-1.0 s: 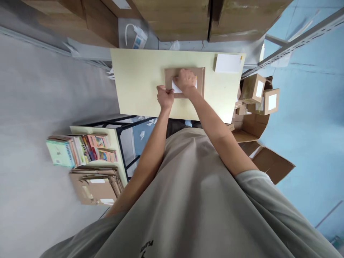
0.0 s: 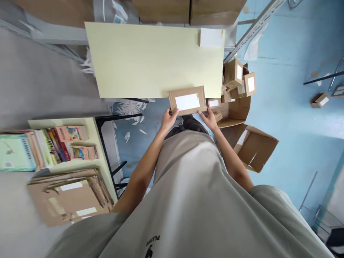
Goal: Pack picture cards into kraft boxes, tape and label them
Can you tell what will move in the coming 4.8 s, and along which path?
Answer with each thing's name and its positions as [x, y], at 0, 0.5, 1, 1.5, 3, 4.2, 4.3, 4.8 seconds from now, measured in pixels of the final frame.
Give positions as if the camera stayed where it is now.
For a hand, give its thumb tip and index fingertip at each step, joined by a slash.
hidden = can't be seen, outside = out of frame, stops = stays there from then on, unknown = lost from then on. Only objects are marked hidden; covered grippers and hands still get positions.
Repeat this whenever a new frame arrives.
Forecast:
small kraft box with white label: [187, 101] [225, 115] [248, 97] hidden hidden hidden hidden hidden
pink picture card pack: [84, 151] [84, 151] [84, 151] [84, 151] [84, 151] [57, 125] [59, 126] [79, 113]
left hand: [179, 108]/[175, 109] [217, 120]/[212, 119] [236, 100]/[227, 90] [218, 102]/[218, 102] [22, 178]/[46, 177] unknown
right hand: [197, 109]/[200, 107] [236, 120]/[234, 122] [267, 107]/[269, 103] [251, 94]/[245, 94] [37, 142]/[54, 134] [20, 135]/[45, 124] [15, 137]/[47, 125] [34, 123]/[69, 115]

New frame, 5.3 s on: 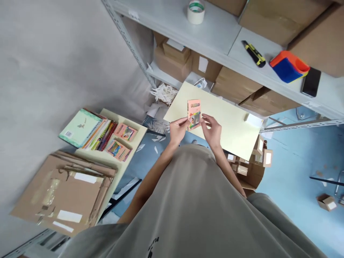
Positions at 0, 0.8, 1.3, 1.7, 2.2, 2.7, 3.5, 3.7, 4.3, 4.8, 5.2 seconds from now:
pink picture card pack: [194, 114] [212, 114] [221, 108] [261, 93] [299, 66] [250, 92] [218, 108] [218, 107] [221, 105] [221, 106] [217, 106]
left hand: [194, 119]/[192, 118] [212, 113]/[206, 118] [222, 106]/[217, 111] [270, 86]/[256, 93] [313, 56]/[296, 64] [258, 91]/[248, 95] [212, 110]/[207, 110] [213, 111]/[207, 110] [215, 109]/[204, 112] [215, 101]/[207, 111] [212, 97]/[207, 103]
right hand: [200, 118]/[199, 115] [219, 112]/[212, 116] [234, 111]/[229, 110] [281, 94]/[274, 92] [313, 69]/[306, 70] [263, 90]/[252, 92] [230, 107]/[219, 110] [229, 110]/[220, 109] [229, 109]/[222, 106] [230, 106]/[224, 116] [230, 105]/[221, 111]

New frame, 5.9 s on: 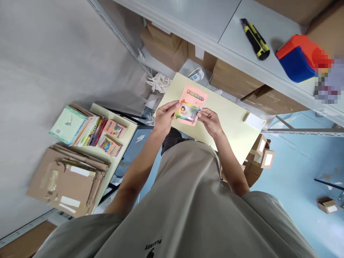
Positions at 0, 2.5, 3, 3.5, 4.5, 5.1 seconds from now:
pink picture card pack: [191, 105] [178, 91] stops
white foam wrapping sheet: hidden [152, 97] [138, 90] [98, 61] [121, 49] [120, 2]
left hand: [183, 103]/[181, 102] [156, 103]/[155, 103] [141, 97]/[136, 97] [115, 81]/[119, 80] [148, 82]/[136, 63] [137, 83]/[97, 52]

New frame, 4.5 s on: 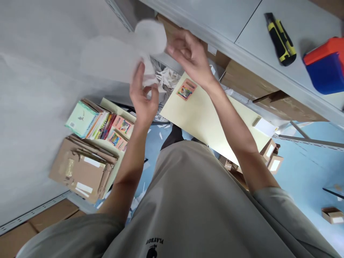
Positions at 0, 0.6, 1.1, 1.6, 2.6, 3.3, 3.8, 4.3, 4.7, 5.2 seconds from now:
pink picture card pack: [187, 90] [187, 90] [187, 90] [187, 90] [187, 90] [187, 90] [191, 74] [216, 127] [224, 130] [222, 128]
white foam wrapping sheet: [129, 56] [131, 30] [219, 96] [216, 116] [203, 120] stops
left hand: [156, 86]/[144, 64] [144, 91]/[104, 57] [210, 118]/[206, 120] [227, 137]/[228, 140] [182, 114]/[182, 106] [186, 91]/[184, 83] [188, 76]/[184, 77] [217, 122]/[211, 123] [220, 127]/[218, 126] [217, 124]/[217, 123]
right hand: [164, 52]/[168, 42] [173, 56]/[165, 57] [240, 83]/[237, 91] [254, 126]/[245, 129] [221, 136]/[224, 133] [182, 108]/[181, 102] [181, 112]/[182, 104] [222, 128]/[218, 130] [230, 133]/[227, 135] [232, 138]/[229, 140]

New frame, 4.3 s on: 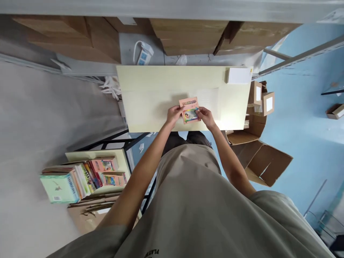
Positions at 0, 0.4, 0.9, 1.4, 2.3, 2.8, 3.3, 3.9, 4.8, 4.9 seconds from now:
pink picture card pack: [190, 110] [202, 106] [199, 105] [195, 101] [196, 105] [192, 101] [183, 104] [180, 105] stops
white foam wrapping sheet: [172, 109] [172, 109] [172, 109] [185, 104] [186, 104] [182, 101] [177, 104] [175, 104] [173, 107] [173, 107]
left hand: [188, 104]/[184, 108] [197, 105]/[194, 104] [192, 104]/[191, 102] [188, 103]/[187, 104] [198, 108]/[193, 105] [196, 113]/[197, 110] [183, 115]/[188, 123] [171, 115]/[172, 110] outside outside
right hand: [196, 107]/[195, 110] [208, 105]/[208, 108] [213, 109]/[212, 112] [191, 111]/[190, 111] [199, 101]/[199, 102] [186, 104]/[185, 101] unknown

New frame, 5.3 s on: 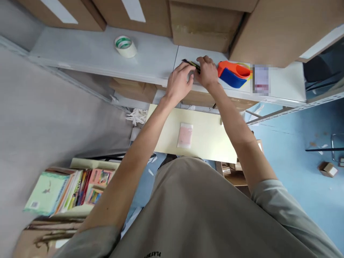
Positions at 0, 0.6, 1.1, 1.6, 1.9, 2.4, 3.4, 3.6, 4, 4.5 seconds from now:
yellow and black utility knife: [192, 65] [189, 99] [186, 127] [182, 130] [181, 129] [181, 129] hidden hidden [190, 120] [191, 64]
left hand: [195, 76]/[196, 71] [178, 138]/[180, 128] [178, 140]/[181, 131] [176, 137]/[178, 126] [177, 137]/[180, 126] [178, 137]/[181, 126] [180, 139]/[181, 126] [180, 138]/[180, 126] [179, 137]/[181, 122] [193, 110]/[190, 76]
right hand: [193, 67]/[196, 62] [191, 104]/[192, 98] [185, 132]/[187, 124] [181, 133]/[183, 126] [180, 132]/[183, 126] [180, 133]/[182, 126] [177, 161]/[175, 163] [180, 161]/[178, 162] [187, 124]/[190, 117] [191, 64]/[194, 66]

